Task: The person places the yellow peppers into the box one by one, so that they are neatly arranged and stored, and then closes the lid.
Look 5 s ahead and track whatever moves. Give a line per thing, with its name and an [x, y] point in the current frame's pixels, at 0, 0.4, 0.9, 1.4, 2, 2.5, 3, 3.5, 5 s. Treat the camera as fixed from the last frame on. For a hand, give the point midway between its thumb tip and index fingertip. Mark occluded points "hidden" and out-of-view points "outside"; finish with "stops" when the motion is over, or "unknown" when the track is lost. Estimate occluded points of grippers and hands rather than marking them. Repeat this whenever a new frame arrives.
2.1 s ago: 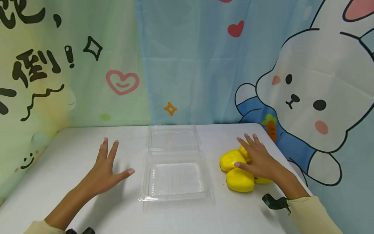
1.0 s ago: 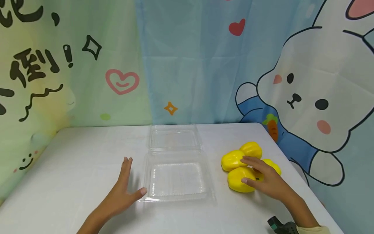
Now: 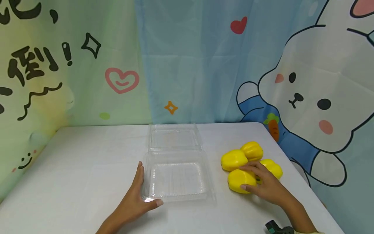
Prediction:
yellow bell pepper: [242, 181] [241, 181] [238, 181] [234, 180] [233, 176] [223, 170] [208, 168] [204, 169] [196, 176]
right hand: [242, 175] [242, 175] [240, 175] [236, 174] [236, 169] [228, 164] [214, 163] [209, 164] [201, 172]

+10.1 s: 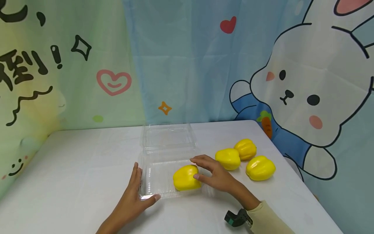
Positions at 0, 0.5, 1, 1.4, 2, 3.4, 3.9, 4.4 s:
right hand: [196, 167] [203, 162] [216, 155] [224, 149] [230, 149] [229, 153] stops

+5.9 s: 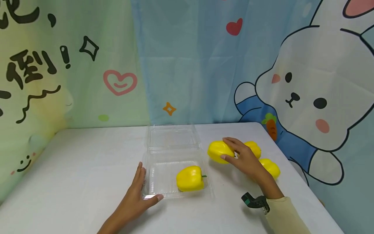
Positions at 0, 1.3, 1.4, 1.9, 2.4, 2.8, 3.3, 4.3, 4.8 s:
yellow bell pepper: [221, 152] [201, 148] [200, 148] [193, 150] [192, 151] [192, 153] [190, 157] stops
right hand: [225, 146] [206, 143] [205, 143] [198, 144] [197, 146] [196, 148] [194, 152] stops

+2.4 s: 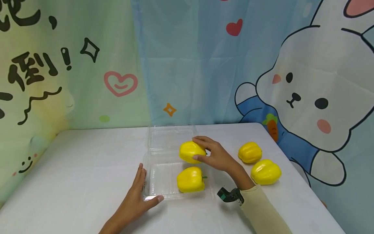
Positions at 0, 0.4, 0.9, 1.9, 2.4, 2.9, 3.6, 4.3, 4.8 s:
yellow bell pepper: [192, 152] [192, 154] [190, 158] [188, 160] stops
right hand: [197, 147] [197, 148] [194, 153] stops

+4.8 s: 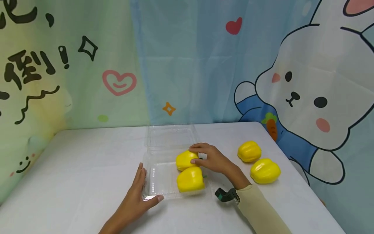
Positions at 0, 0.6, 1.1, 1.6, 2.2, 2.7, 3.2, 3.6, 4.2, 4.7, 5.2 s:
right hand: [195, 155] [195, 152] [196, 149] [202, 151] [216, 154] [226, 157] [239, 158] [252, 156] [263, 155] [264, 159] [263, 163]

